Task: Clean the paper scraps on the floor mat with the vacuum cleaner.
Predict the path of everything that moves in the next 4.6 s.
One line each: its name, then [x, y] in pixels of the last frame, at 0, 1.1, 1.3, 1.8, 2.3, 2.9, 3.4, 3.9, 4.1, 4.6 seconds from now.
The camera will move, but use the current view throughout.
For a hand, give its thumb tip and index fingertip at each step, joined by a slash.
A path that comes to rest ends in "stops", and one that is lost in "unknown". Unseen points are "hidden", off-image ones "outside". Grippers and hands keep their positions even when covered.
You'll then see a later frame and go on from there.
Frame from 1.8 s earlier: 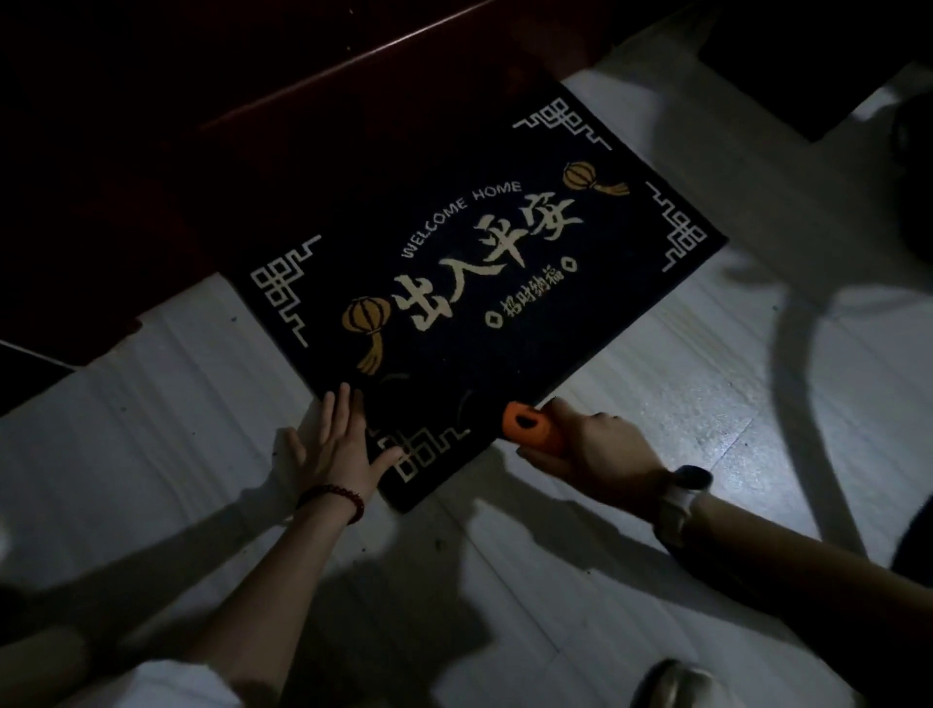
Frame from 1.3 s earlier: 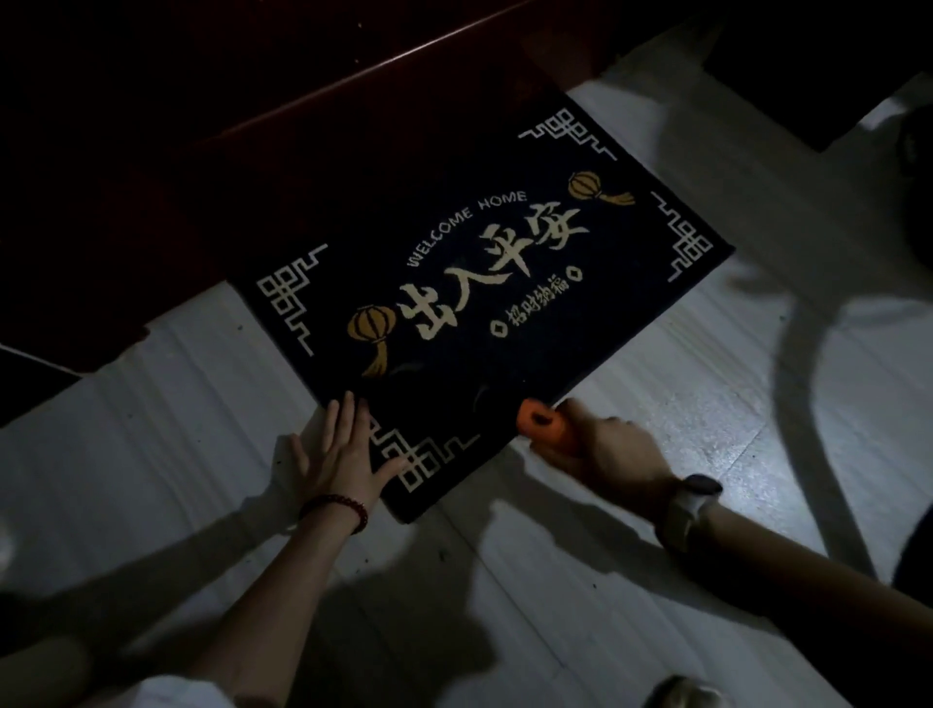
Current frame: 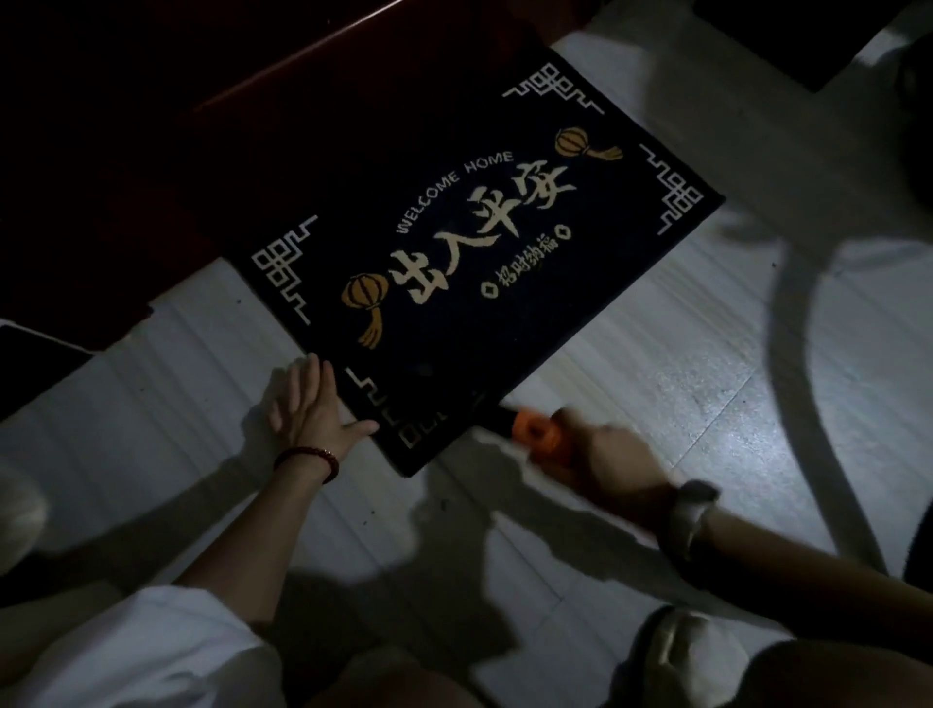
black vacuum hose with orange-collared nozzle: [542, 436] [443, 350] [395, 306] [383, 231] [506, 193] [595, 151] [660, 140] [736, 277] [704, 251] [700, 333]
left hand: [368, 417]/[325, 357] [377, 413]/[326, 361] [380, 412]/[324, 354] [383, 416]/[343, 323] [437, 324]/[403, 264] [474, 333]/[438, 253] [474, 332]/[439, 253] [473, 327]/[479, 276] [501, 346]/[483, 288] [496, 360]/[482, 288]
right hand: [530, 455]/[544, 419] [433, 363]/[452, 326] [385, 320]/[409, 284] [370, 238]/[404, 223] [504, 224]/[529, 194] [593, 172]/[614, 175] [649, 168]/[675, 168] [719, 308]/[745, 303] [693, 272]/[719, 263] [687, 341]/[696, 351]

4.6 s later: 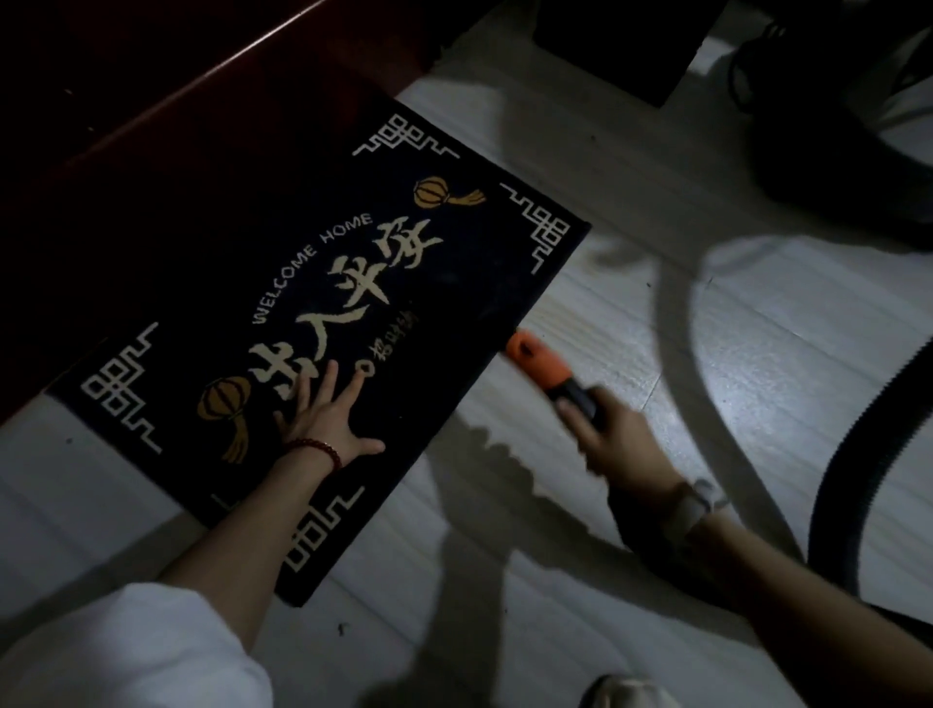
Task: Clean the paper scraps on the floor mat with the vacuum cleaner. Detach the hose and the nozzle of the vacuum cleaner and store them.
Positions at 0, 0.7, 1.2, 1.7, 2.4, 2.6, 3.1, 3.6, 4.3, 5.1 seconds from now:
black vacuum hose with orange-collared nozzle: [569, 391] [431, 449] [444, 529] [397, 555] [356, 547] [343, 461] [384, 494] [467, 427] [702, 321] hidden
left hand: [383, 443]/[357, 365] [334, 499]/[289, 437] [317, 547]/[261, 473] [279, 575]/[223, 491] [293, 579]/[187, 504] [296, 581]/[191, 502] [293, 579]/[209, 484] [291, 568]/[210, 485] [434, 213]/[336, 143] unknown
right hand: [557, 402]/[570, 409] [430, 455]/[404, 403] [439, 548]/[429, 516] [386, 569]/[378, 530] [349, 571]/[344, 524] [323, 480]/[332, 444] [369, 510]/[372, 476] [456, 440]/[456, 411] [639, 382]/[616, 241] unknown

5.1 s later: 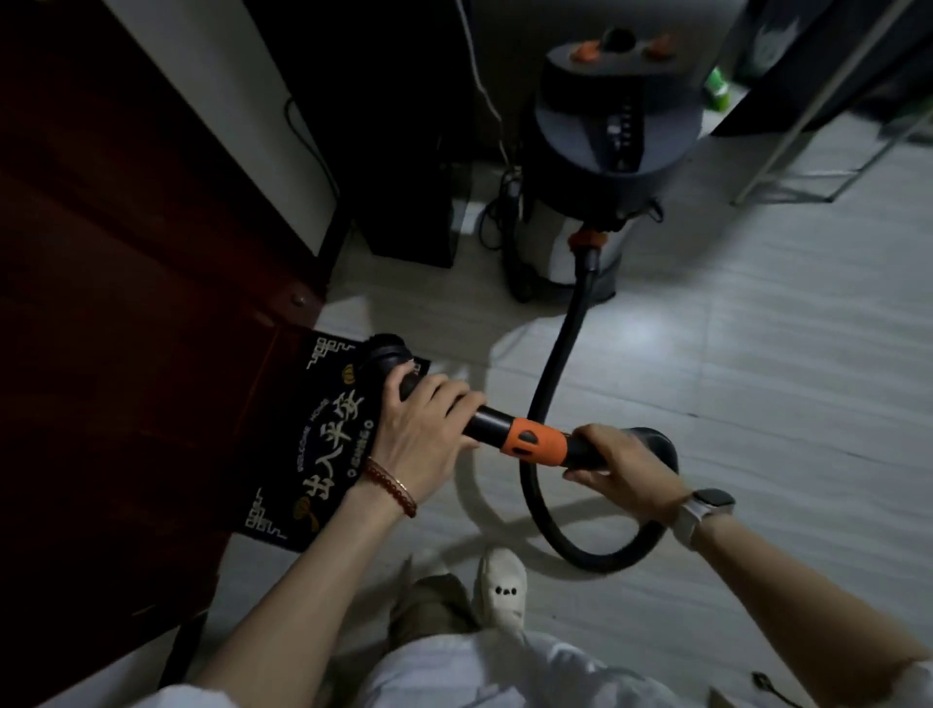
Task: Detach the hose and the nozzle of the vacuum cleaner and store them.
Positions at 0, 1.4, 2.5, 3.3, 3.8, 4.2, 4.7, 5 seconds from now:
black vacuum hose with orange-collared nozzle: [569, 451] [667, 34] [614, 76] [629, 74] [658, 69] [673, 38] [642, 24] outside
left hand: [466, 449]/[470, 405] [660, 44]/[642, 37] [610, 73]/[592, 79] [613, 74]/[602, 76] [662, 77]/[639, 70] [663, 16]/[627, 47] [633, 27]/[620, 23] outside
right hand: [563, 473]/[571, 445] outside/[699, 1] [576, 41]/[590, 45] [669, 53]/[656, 72] [681, 39]/[662, 71] [703, 23]/[689, 48] [687, 22]/[678, 22] outside

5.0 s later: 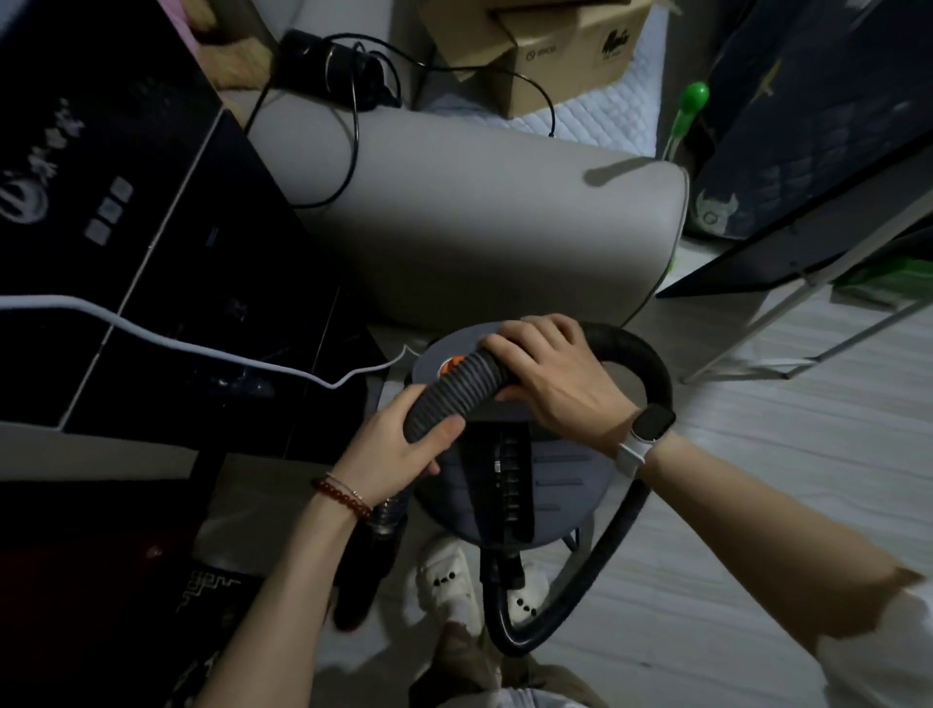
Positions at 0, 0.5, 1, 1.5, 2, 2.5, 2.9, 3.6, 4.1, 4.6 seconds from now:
black vacuum hose with orange-collared nozzle: [461, 387] [350, 359] [300, 424] [279, 679] outside outside [577, 629] [545, 563] [552, 561] [494, 565]
left hand: [468, 424]/[453, 405] [339, 416]/[342, 420] [299, 466]/[308, 486] [261, 624]/[299, 650] outside outside [559, 623]/[509, 583] [532, 567]/[454, 542] [534, 561]/[459, 539] [430, 488]/[402, 447]
right hand: [490, 381]/[485, 332] [417, 318]/[404, 273] [364, 397]/[355, 348] outside outside outside [645, 642]/[647, 595] [608, 564]/[605, 519] [595, 559]/[595, 510] [497, 454]/[528, 416]

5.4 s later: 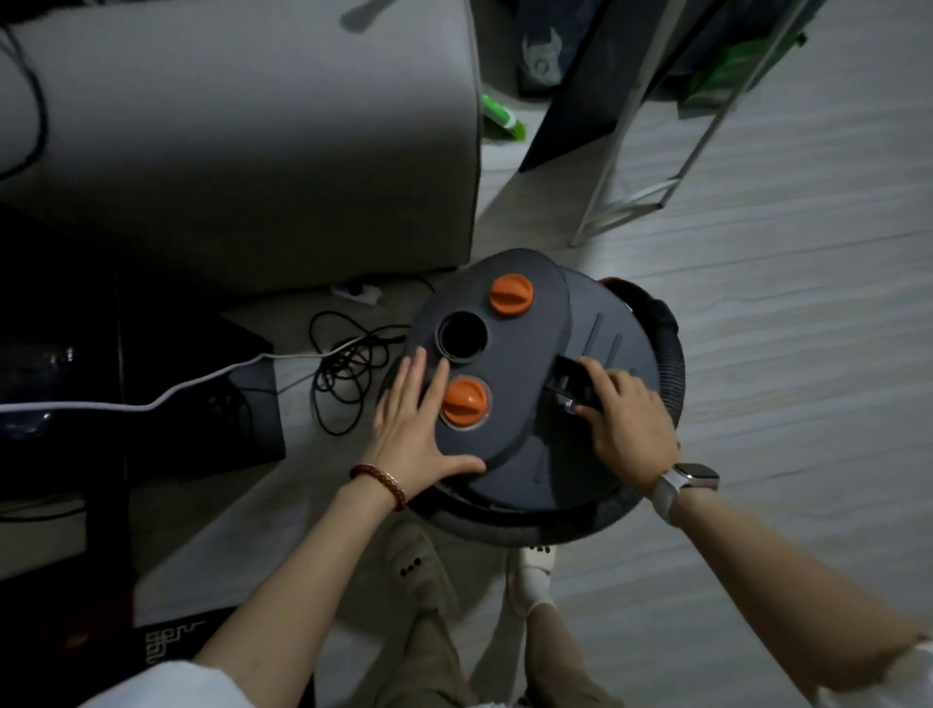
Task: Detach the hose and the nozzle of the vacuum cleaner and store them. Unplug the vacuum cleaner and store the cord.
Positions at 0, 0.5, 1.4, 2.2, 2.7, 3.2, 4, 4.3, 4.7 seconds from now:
gray canister vacuum with orange knobs: [532, 391] [683, 404] [720, 418] stops
black power cord with plug: [347, 368] [347, 368] [347, 368] [347, 368] [347, 368] [446, 437] [483, 329] [477, 362] [416, 412]
small white power strip: [357, 292] [357, 292] [357, 292] [357, 292] [363, 301] [395, 332] [387, 334] stops
left hand: [485, 458]/[440, 348] [652, 470]/[619, 390] [347, 323]/[341, 306] [368, 331]/[360, 318] [372, 311]/[368, 295] [392, 344]/[393, 329] [458, 359]/[462, 331] [441, 334]/[444, 356] [360, 348]/[383, 364]
right hand: [576, 406]/[584, 359] [691, 422]/[694, 358] [412, 330]/[412, 312] [402, 331]/[404, 318] [377, 302]/[380, 290] [402, 332]/[411, 337] [446, 293]/[436, 290] [484, 261]/[470, 246] [427, 471]/[415, 466]

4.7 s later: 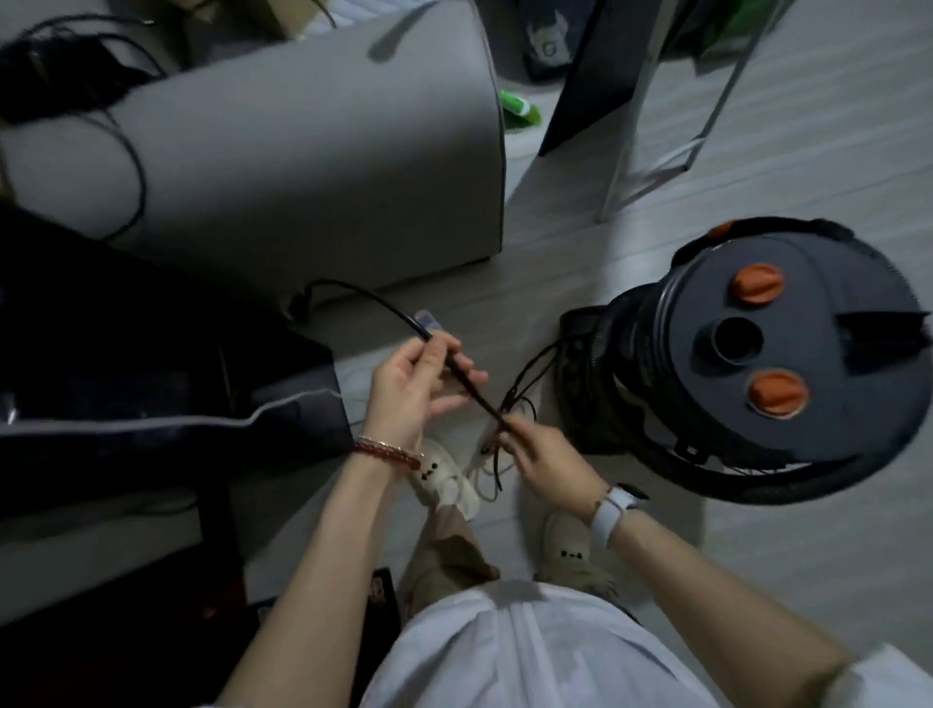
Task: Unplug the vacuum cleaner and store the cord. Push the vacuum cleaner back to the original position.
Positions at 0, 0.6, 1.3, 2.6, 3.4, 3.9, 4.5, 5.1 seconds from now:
gray canister vacuum with orange knobs: [765, 358] [765, 358] [765, 358] [765, 358] [765, 358] [765, 358] [765, 358] [676, 387]
black power cord with plug: [474, 394] outside outside outside [867, 225] [831, 192] [729, 233] [815, 219]
left hand: [439, 335]/[460, 346] outside/[701, 678] outside outside [841, 201]/[834, 221] [777, 171]/[760, 175] [700, 234]/[688, 241] [821, 326]/[781, 282]
right hand: [499, 434]/[488, 432] outside/[693, 707] outside outside [884, 263]/[861, 259] [862, 252]/[850, 229] [842, 255]/[843, 232] [867, 339]/[859, 307]

